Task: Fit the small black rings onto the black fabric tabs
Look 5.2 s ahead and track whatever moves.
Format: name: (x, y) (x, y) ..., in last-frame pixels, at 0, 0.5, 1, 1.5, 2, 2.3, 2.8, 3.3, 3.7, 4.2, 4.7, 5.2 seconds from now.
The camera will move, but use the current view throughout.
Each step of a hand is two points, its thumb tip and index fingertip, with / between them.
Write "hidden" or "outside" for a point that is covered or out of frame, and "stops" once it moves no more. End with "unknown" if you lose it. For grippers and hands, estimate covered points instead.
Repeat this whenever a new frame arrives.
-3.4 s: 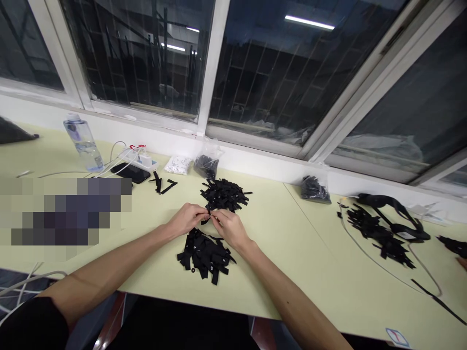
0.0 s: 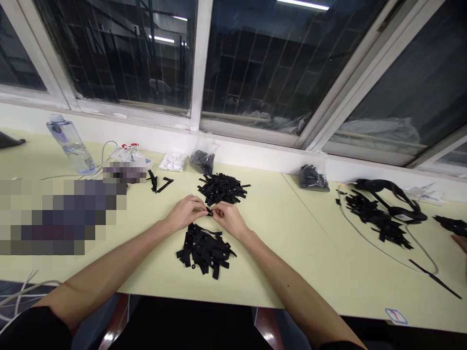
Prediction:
black fabric tab: (209, 212) (206, 213) (202, 202) (201, 200) (211, 207) (208, 210) (199, 208) (199, 208) (207, 206) (208, 207) (211, 206) (211, 204)
left hand: (208, 213)/(209, 213) (211, 217)/(212, 216) (203, 202)/(205, 204) (201, 198)/(203, 198) (209, 209)/(211, 204) (209, 206)/(212, 205) (205, 204)/(206, 205) (206, 204)/(205, 204) (208, 207)/(208, 204) (210, 209)/(211, 205) (210, 210)/(212, 205) (211, 209)/(214, 201)
right hand: (216, 213)/(213, 215) (217, 209)/(214, 209) (220, 214)/(216, 215) (214, 210)/(210, 208) (217, 207)/(211, 204) (220, 206)/(213, 202) (215, 209)/(212, 208) (213, 211)/(212, 212) (211, 209)/(211, 207) (212, 208)/(211, 208) (212, 206)/(215, 200) (216, 204)/(217, 204)

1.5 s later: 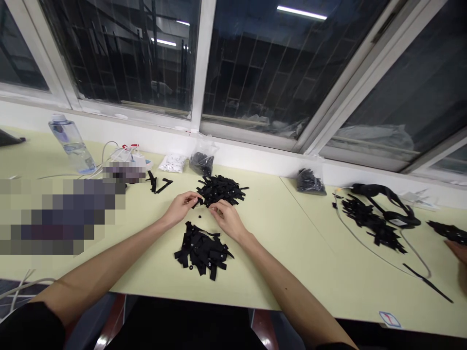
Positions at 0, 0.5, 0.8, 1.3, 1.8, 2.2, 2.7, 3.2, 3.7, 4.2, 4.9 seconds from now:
black fabric tab: (200, 201) (210, 208) (206, 211) (198, 209) (198, 209) (206, 207) (207, 208) (209, 207) stops
left hand: (200, 199)/(202, 199) (208, 210)/(210, 205) (208, 207)/(211, 207) (204, 205)/(205, 207) (204, 205)/(204, 205) (207, 208)/(207, 206) (209, 210)/(210, 207) (209, 211)/(211, 207) (210, 210)/(212, 203) (209, 208)/(211, 208) (208, 212)/(212, 210)
right hand: (213, 211)/(209, 209) (216, 209)/(210, 205) (219, 208)/(212, 203) (213, 210)/(211, 209) (212, 212)/(211, 213) (210, 210)/(209, 208) (211, 209)/(210, 209) (211, 208)/(214, 201) (215, 206)/(216, 206) (217, 210)/(212, 211) (218, 213)/(210, 211)

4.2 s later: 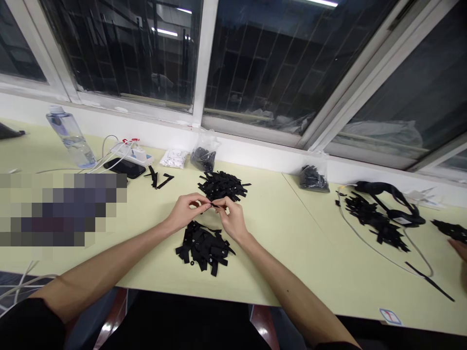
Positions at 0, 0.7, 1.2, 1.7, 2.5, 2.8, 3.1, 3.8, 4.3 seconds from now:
small black ring: (201, 212) (201, 212) (201, 212) (202, 209) (208, 205) (209, 205) hidden hidden hidden
left hand: (210, 204)/(212, 204) (210, 208)/(214, 206) (205, 203)/(208, 204) (204, 212)/(202, 214) (210, 206)/(210, 208) (210, 206)/(211, 207) (210, 208)/(210, 207) (211, 209)/(212, 206) (212, 211)/(213, 206)

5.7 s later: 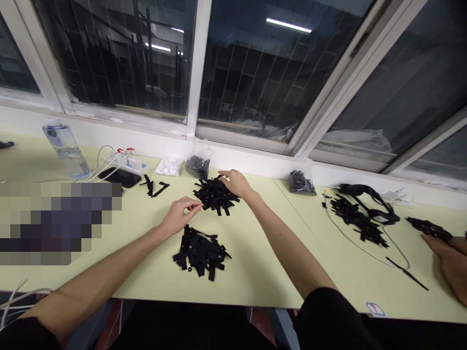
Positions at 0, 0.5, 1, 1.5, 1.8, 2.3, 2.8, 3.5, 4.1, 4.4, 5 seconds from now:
black fabric tab: (208, 235) (208, 235) (205, 234) (213, 214) (210, 213) stops
left hand: (201, 207)/(204, 207) (205, 214)/(209, 216) (205, 212)/(210, 210) (206, 217)/(208, 217) (206, 216)/(209, 215) (205, 215)/(208, 214) (207, 216)/(209, 220) (206, 217)/(209, 222) (206, 212)/(206, 220) (206, 214)/(208, 219) (202, 216)/(203, 218)
right hand: (223, 178)/(220, 175) (210, 228)/(209, 226) (211, 236)/(209, 237) (213, 212)/(212, 214) (211, 214)/(209, 213) (210, 219)/(204, 212) (213, 216)/(208, 215) (212, 219)/(208, 218) (209, 215)/(206, 214) (210, 214)/(208, 215) (216, 219)/(212, 220)

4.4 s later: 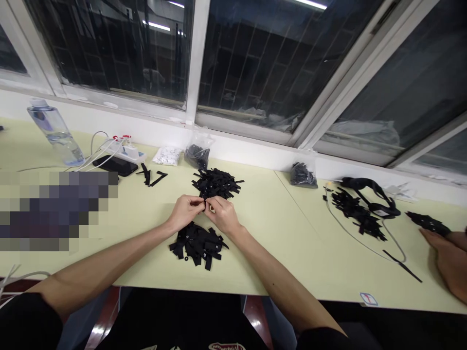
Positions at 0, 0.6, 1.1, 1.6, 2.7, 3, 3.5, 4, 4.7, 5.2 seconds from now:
left hand: (204, 204)/(206, 209) (200, 206)/(201, 208) (199, 205)/(208, 203) (200, 205)/(209, 204) (203, 217)/(203, 216) (203, 207)/(204, 208) (203, 207)/(207, 207) (200, 199)/(202, 200) (206, 205)/(205, 205) (203, 200)/(202, 198)
right hand: (208, 204)/(206, 205) (214, 210)/(210, 210) (211, 211)/(208, 212) (213, 207)/(211, 209) (208, 211)/(203, 210) (218, 199)/(210, 195) (208, 206)/(203, 208) (210, 210)/(208, 211) (210, 203)/(209, 204) (211, 210)/(211, 208)

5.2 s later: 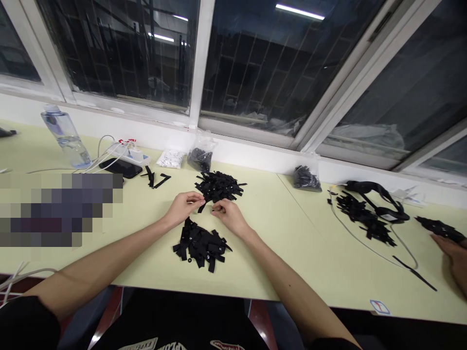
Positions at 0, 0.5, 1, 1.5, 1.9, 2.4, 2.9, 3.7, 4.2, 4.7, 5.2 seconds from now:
right hand: (213, 213)/(213, 211) (212, 211)/(209, 207) (209, 212)/(204, 207) (211, 208)/(208, 211) (213, 204)/(209, 204) (211, 206)/(210, 206) (213, 206)/(211, 207) (211, 205)/(211, 206) (217, 207)/(208, 208) (222, 207)/(213, 205) (218, 209)/(210, 208)

